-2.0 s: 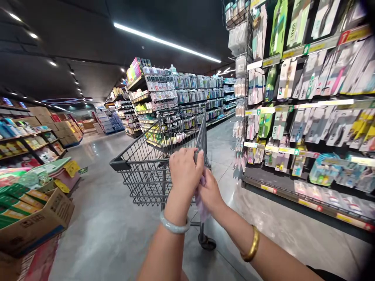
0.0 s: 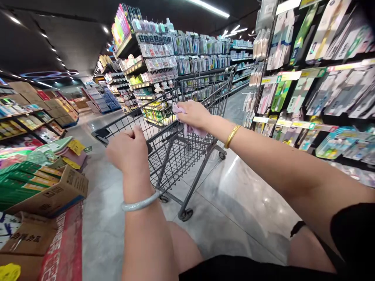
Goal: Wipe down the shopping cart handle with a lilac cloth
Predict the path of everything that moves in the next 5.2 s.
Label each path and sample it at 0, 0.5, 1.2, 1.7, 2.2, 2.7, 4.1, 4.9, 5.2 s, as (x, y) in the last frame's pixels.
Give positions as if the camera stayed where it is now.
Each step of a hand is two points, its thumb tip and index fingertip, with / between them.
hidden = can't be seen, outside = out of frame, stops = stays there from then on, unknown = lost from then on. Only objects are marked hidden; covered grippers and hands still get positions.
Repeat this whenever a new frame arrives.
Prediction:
lilac cloth: (186, 121) (183, 133) (241, 116) (271, 113) (209, 134) (179, 157) (233, 129) (240, 152) (297, 114)
dark gray wire shopping cart: (173, 139) (181, 150) (197, 140) (212, 143) (208, 142) (204, 144) (212, 145) (223, 141) (219, 138)
left hand: (137, 126)/(140, 139) (94, 133)/(101, 143) (101, 132)/(111, 144) (114, 130)/(122, 141) (109, 130)/(120, 146) (147, 130)/(148, 147) (222, 116)/(215, 126) (235, 112)/(232, 118) (246, 117)/(242, 112)
right hand: (179, 114)/(178, 113) (176, 129)/(173, 123) (238, 112)/(238, 108) (268, 113)/(270, 109) (201, 144)/(195, 126) (176, 179)/(165, 181) (228, 138)/(223, 132) (236, 163)/(232, 164) (282, 120)/(286, 112)

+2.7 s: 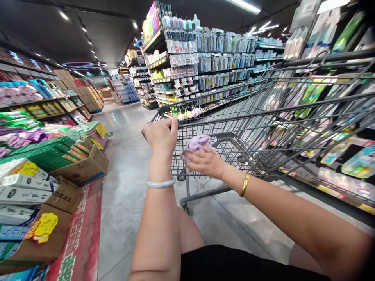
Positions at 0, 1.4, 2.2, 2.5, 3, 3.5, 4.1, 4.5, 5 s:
lilac cloth: (196, 147) (253, 126) (256, 150) (322, 118) (332, 124) (361, 112) (261, 163) (264, 157) (258, 159)
dark gray wire shopping cart: (223, 137) (231, 138) (242, 136) (238, 133) (249, 133) (247, 133) (243, 135) stops
left hand: (175, 118)/(173, 133) (245, 111)/(236, 121) (258, 110)/(254, 115) (268, 115)/(265, 111) (279, 122)/(276, 104) (277, 127)/(279, 104) (278, 126)/(278, 104) (278, 127)/(279, 104) (275, 127)/(277, 104)
right hand: (192, 165)/(182, 166) (247, 134)/(243, 128) (250, 160)/(246, 160) (305, 123)/(311, 114) (330, 122)/(344, 110) (353, 110)/outside (249, 169)/(244, 169) (258, 164)/(253, 161) (258, 164)/(252, 159)

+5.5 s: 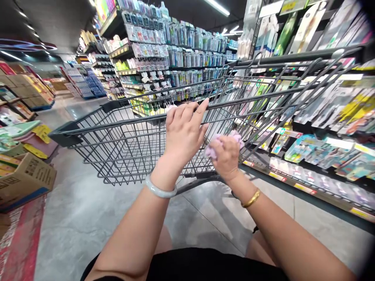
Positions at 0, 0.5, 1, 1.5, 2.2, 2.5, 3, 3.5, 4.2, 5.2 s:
lilac cloth: (224, 141) (215, 139) (232, 120) (219, 125) (193, 150) (223, 136) (211, 149) (215, 153) (275, 130) (201, 151)
dark gray wire shopping cart: (185, 134) (185, 133) (172, 137) (171, 136) (183, 135) (183, 136) (185, 135) (187, 136) (188, 136) (183, 135)
left hand: (208, 124)/(210, 101) (179, 108)/(174, 120) (178, 110)/(174, 117) (179, 111)/(175, 118) (180, 110)/(174, 121) (180, 109)/(174, 121) stops
right hand: (214, 150)/(210, 142) (212, 143)/(211, 132) (220, 124)/(229, 111) (210, 131)/(214, 119) (192, 159)/(185, 158) (217, 143)/(214, 135) (210, 156)/(204, 152) (218, 157)/(214, 152) (263, 135)/(271, 127) (201, 156)/(193, 152)

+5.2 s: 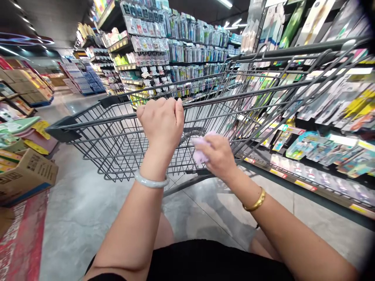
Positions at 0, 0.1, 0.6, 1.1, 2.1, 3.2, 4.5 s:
lilac cloth: (203, 148) (206, 140) (209, 137) (212, 129) (135, 114) (164, 123) (143, 123)
dark gray wire shopping cart: (185, 130) (186, 132) (188, 130) (174, 128) (186, 132) (194, 131) (179, 141)
left hand: (180, 102)/(177, 116) (179, 102)/(176, 116) (181, 104)/(178, 111) (222, 142)/(220, 101) (127, 103)/(125, 89) (164, 126)/(166, 112) (130, 130)/(131, 117)
right hand: (203, 153)/(195, 148) (203, 148)/(196, 140) (206, 135)/(204, 126) (220, 94)/(193, 101) (197, 98)/(205, 110) (195, 99)/(202, 111) (159, 105)/(176, 112)

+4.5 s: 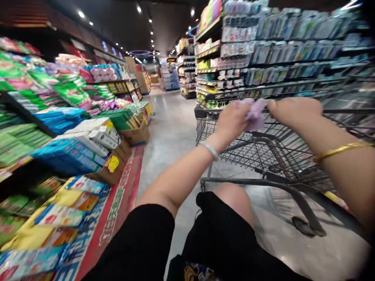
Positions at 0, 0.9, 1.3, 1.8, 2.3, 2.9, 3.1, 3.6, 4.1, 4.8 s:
lilac cloth: (254, 114) (227, 117) (237, 121) (234, 136) (242, 154) (224, 151) (219, 121) (217, 128) (238, 153) (243, 151)
dark gray wire shopping cart: (270, 137) (269, 135) (271, 135) (274, 134) (278, 133) (282, 134) (277, 132) (274, 132) (281, 133) (283, 134)
left hand: (241, 117)/(245, 108) (226, 123)/(226, 119) (236, 126)/(236, 122) (233, 137)/(232, 135) (242, 157)/(243, 156) (226, 152)/(225, 151) (217, 124)/(217, 116) (217, 129)/(217, 125) (242, 158)/(242, 155) (240, 153)/(244, 153)

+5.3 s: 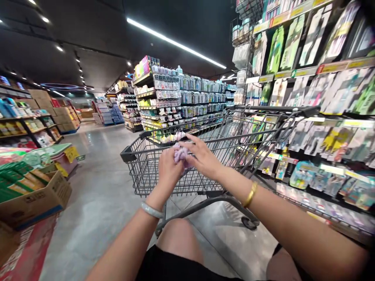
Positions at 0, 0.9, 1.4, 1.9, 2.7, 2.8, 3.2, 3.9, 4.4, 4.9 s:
lilac cloth: (182, 155) (200, 168) (208, 151) (211, 156) (230, 146) (226, 147) (236, 149) (234, 148) (251, 147) (259, 147)
dark gray wire shopping cart: (202, 156) (195, 157) (194, 157) (193, 155) (201, 155) (200, 154) (204, 154) (205, 156) stops
left hand: (181, 154)/(181, 149) (194, 144)/(191, 144) (202, 144)/(201, 136) (202, 146)/(200, 141) (213, 142)/(207, 131) (218, 145)/(213, 134) (219, 141)/(212, 142) (219, 143)/(218, 140) (225, 145)/(224, 139) (219, 142)/(217, 149)
right hand: (185, 156)/(179, 143) (198, 176)/(192, 177) (211, 153)/(207, 153) (216, 158)/(211, 159) (234, 145)/(232, 137) (232, 147)/(230, 138) (243, 146)/(239, 143) (230, 153)/(226, 153) (252, 147)/(249, 146) (264, 143)/(263, 143)

